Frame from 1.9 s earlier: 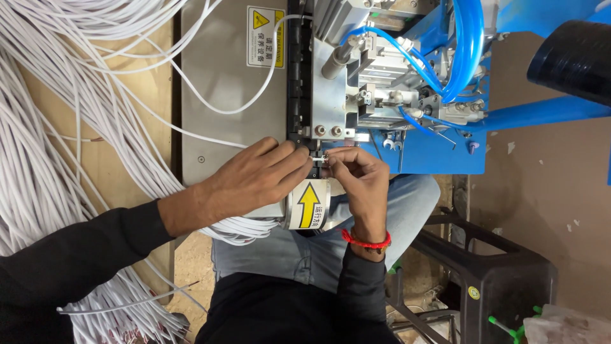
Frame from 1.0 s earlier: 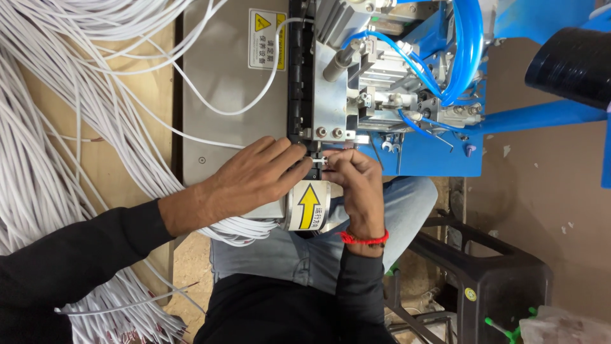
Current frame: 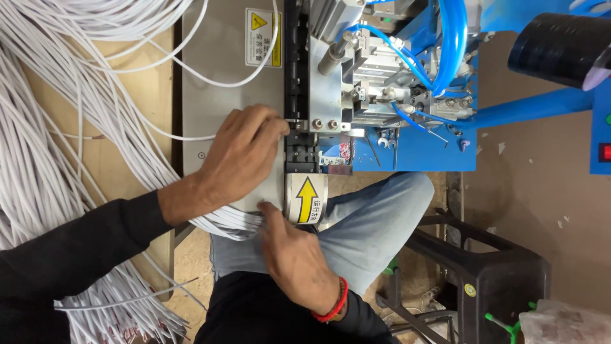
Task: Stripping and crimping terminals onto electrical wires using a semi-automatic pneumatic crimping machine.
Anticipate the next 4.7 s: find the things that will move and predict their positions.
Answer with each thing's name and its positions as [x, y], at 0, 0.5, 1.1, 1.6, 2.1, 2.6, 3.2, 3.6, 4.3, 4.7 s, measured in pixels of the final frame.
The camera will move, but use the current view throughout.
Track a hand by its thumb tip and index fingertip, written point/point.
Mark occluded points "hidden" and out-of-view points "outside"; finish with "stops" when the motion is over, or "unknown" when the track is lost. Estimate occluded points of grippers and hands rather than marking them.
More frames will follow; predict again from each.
white cable: [210, 138] [230, 134] stops
white cable: hidden [244, 234] [215, 179] [225, 182] [227, 177] [226, 176] [225, 180] [225, 180] [219, 178] [219, 162]
left hand: [273, 138]/[282, 129] [297, 173]/[303, 166] [301, 202]/[306, 188] [301, 213]/[312, 198] [297, 202]/[313, 185] [294, 200]/[312, 182] [291, 201]/[309, 186] [295, 201]/[306, 191] [289, 197]/[299, 185] [276, 176]/[302, 158]
right hand: [267, 234]/[266, 202] [263, 235]/[262, 223] [302, 217]/[305, 205] [320, 209]/[325, 197] [324, 199]/[344, 190] [322, 193]/[335, 188] [323, 198]/[339, 188] [320, 201]/[331, 189] [322, 201]/[327, 188] [328, 168]/[327, 163]

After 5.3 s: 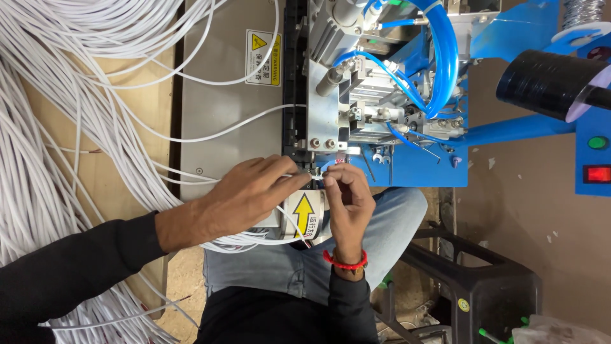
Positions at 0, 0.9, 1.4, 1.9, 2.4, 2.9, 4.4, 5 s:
white cable: [218, 181] [219, 173] [215, 173] [221, 171] [223, 173] [214, 168] [239, 151] [239, 151]
left hand: [280, 195]/[305, 175] [278, 188]/[303, 167] [278, 185]/[300, 166] [277, 189]/[301, 168] [282, 187]/[301, 167] [280, 173]/[287, 161] [297, 210]/[307, 196] [298, 211]/[309, 199]
right hand: [328, 179]/[328, 176] [328, 168]/[323, 168] [322, 181]/[323, 173] [332, 173]/[328, 171] [334, 169]/[328, 168] [313, 202]/[322, 198] [330, 217]/[347, 200] [327, 211]/[340, 211]

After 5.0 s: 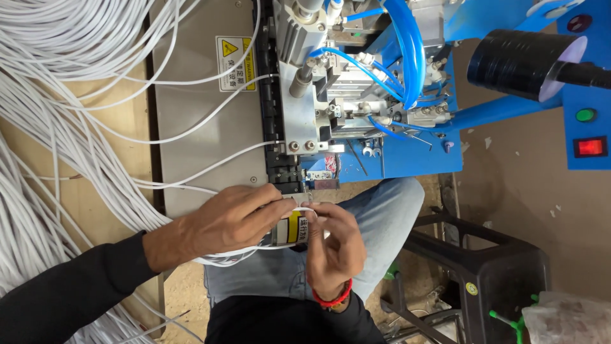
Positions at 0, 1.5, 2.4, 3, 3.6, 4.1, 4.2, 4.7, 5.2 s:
white cable: [212, 192] [212, 195] [210, 193] [206, 195] [205, 185] stops
left hand: [282, 218]/[291, 205] [288, 221]/[289, 210] [283, 215]/[284, 205] [280, 213]/[283, 203] [274, 208]/[285, 198] [263, 191]/[287, 171] [264, 190]/[286, 170] [264, 193]/[283, 171] [264, 195]/[282, 173]
right hand: [310, 214]/[322, 213] [305, 215]/[316, 213] [317, 214]/[314, 200] [311, 217]/[311, 204] [310, 212]/[306, 209] [313, 173]/[310, 168] [310, 173]/[308, 170] stops

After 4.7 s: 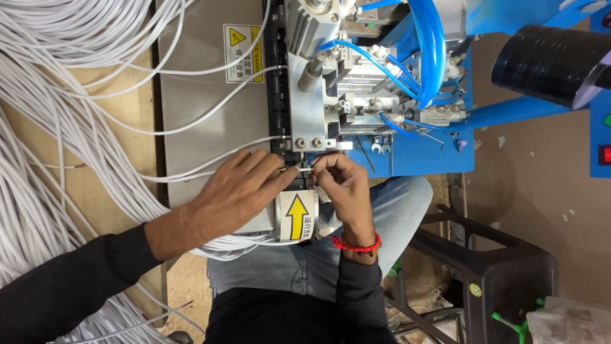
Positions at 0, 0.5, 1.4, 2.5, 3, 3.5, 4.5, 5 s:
white cable: [212, 173] [215, 176] [203, 188] [224, 165] stops
white cable: hidden hidden hidden [221, 202] [220, 203] [220, 201] [217, 206] [214, 181]
left hand: [272, 188]/[292, 166] [271, 190]/[290, 169] [262, 184]/[275, 160] [292, 216]/[304, 202] [289, 216]/[302, 204] [286, 221]/[298, 210] [288, 216]/[293, 207] [279, 199]/[297, 188]
right hand: [320, 171]/[317, 169] [319, 173]/[315, 169] [275, 249]/[289, 243] [319, 212]/[336, 201] [313, 214]/[319, 202] [315, 220]/[324, 205] [318, 218]/[324, 205] [322, 187]/[321, 185]

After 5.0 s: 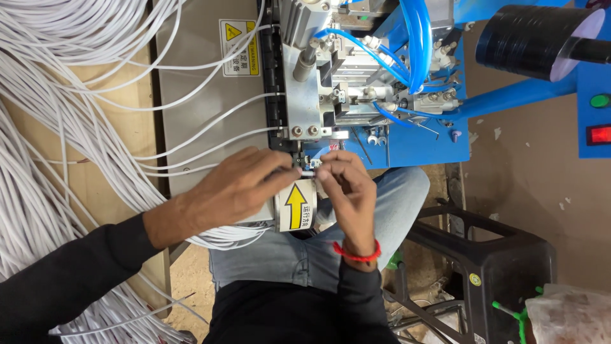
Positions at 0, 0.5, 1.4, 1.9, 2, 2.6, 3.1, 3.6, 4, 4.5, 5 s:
white cable: [214, 166] [205, 169] [209, 166] [215, 166] [217, 168] [217, 171] [199, 165] [221, 150] stops
white cable: hidden hidden hidden hidden hidden hidden hidden [248, 246] [222, 189] stops
left hand: [278, 185]/[296, 173] [265, 174]/[293, 159] [268, 180]/[292, 160] [272, 178]/[288, 160] [272, 178]/[288, 162] [273, 180]/[292, 159] [262, 153]/[269, 143] [292, 185]/[298, 167] [301, 208]/[306, 197] [297, 214]/[309, 201] [294, 212]/[303, 202]
right hand: [321, 174]/[320, 172] [316, 159]/[313, 157] [318, 160]/[314, 161] [317, 164]/[314, 157] [316, 162]/[315, 158] [320, 158]/[314, 157] [255, 239]/[268, 231] [271, 241]/[275, 224] [321, 206]/[339, 188] [322, 208]/[333, 197] [320, 209]/[336, 199]

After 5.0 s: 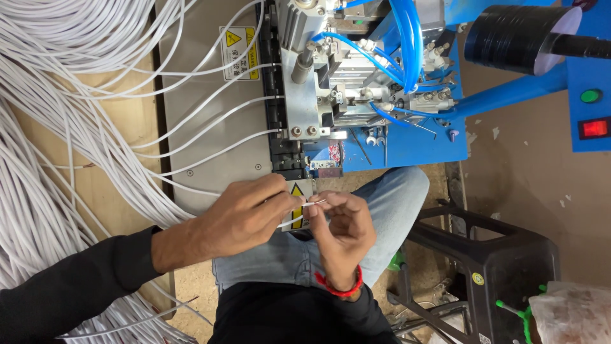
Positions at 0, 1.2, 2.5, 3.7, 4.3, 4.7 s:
white cable: [216, 194] [211, 178] [197, 182] [206, 174] [200, 180] [197, 189]
left hand: [288, 212]/[297, 202] [281, 192]/[293, 177] [261, 179]/[284, 158] [264, 183]/[280, 159] [258, 185]/[269, 161] [264, 183]/[274, 163]
right hand: [315, 209]/[330, 198] [322, 183]/[318, 179] [313, 164]/[312, 161] [311, 162]/[308, 159] [310, 158]/[308, 157] [314, 160]/[314, 160]

